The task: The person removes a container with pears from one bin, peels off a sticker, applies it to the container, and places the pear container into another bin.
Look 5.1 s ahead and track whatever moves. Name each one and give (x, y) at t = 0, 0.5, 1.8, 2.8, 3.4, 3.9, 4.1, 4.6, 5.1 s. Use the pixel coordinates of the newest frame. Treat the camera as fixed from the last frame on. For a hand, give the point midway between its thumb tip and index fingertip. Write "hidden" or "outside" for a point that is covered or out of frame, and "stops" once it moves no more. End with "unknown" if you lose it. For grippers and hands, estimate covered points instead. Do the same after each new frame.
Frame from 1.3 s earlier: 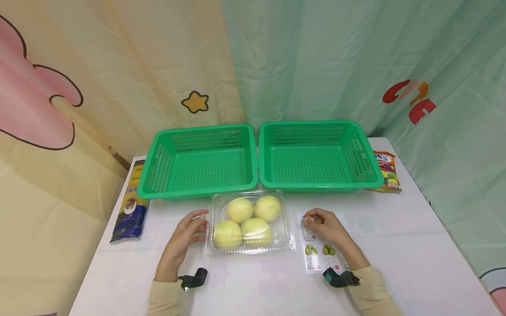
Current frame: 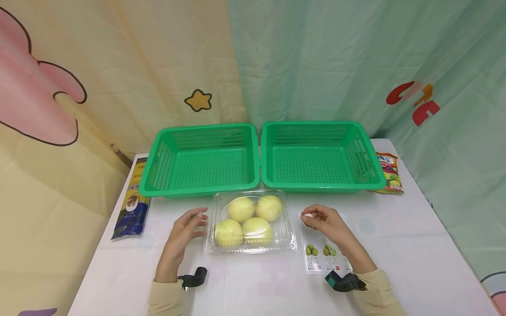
white pear label sticker: (307, 219) (302, 213) (261, 211) (251, 216) stops
left hand: (201, 212) (201, 215) (251, 224) stops
right hand: (301, 218) (296, 214) (254, 203) (245, 207) (244, 207) (244, 207) (244, 207) (245, 207) (246, 202)

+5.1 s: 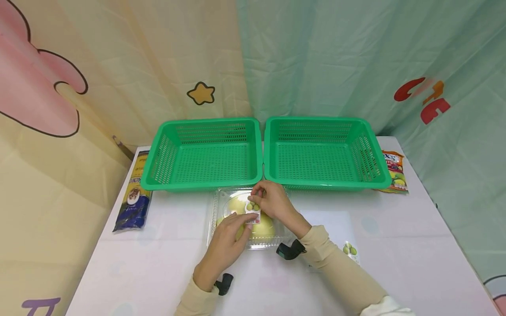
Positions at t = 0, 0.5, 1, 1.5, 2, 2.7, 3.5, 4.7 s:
left hand: (252, 221) (248, 211) (248, 210) (247, 211) (239, 212) (204, 207) (203, 205) (205, 212)
right hand: (248, 199) (249, 197) (252, 205) (253, 212) (254, 215) (268, 218) (289, 201) (287, 206)

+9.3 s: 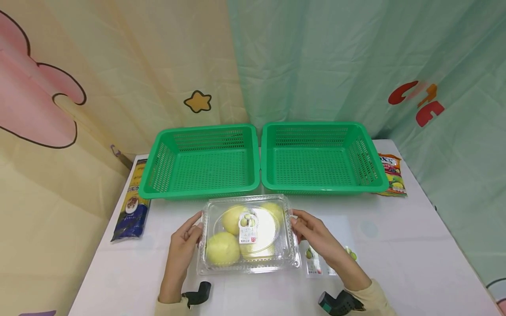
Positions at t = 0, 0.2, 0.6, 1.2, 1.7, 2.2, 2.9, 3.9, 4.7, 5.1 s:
clear plastic container of pears: (247, 234) (247, 234) (250, 232) (251, 230) (253, 228) (254, 227) (255, 223) (261, 212) stops
white pear label sticker: (248, 228) (248, 228) (250, 226) (251, 225) (253, 222) (254, 221) (255, 216) (259, 206) (262, 203) (262, 202)
left hand: (198, 221) (198, 220) (200, 217) (200, 217) (201, 217) (201, 218) (202, 213) (209, 210) stops
right hand: (289, 217) (289, 217) (291, 216) (293, 214) (295, 212) (297, 212) (299, 207) (305, 194) (309, 191) (308, 190)

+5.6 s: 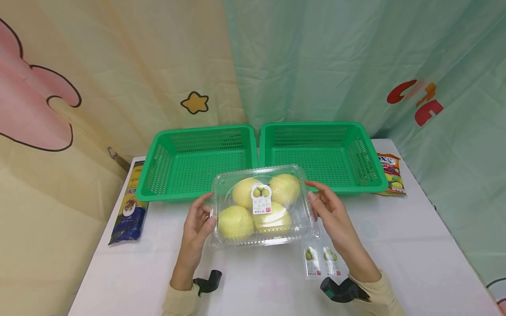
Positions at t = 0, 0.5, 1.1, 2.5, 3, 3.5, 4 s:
clear plastic container of pears: (262, 206) (263, 199) (263, 194) (285, 163) (298, 155) (304, 158) (311, 162)
white pear label sticker: (262, 198) (263, 192) (264, 187) (287, 155) (300, 145) (306, 149) (314, 155)
left hand: (210, 206) (212, 199) (214, 193) (245, 164) (260, 153) (271, 153) (283, 156)
right hand: (307, 189) (309, 182) (309, 178) (323, 153) (334, 146) (340, 150) (343, 155)

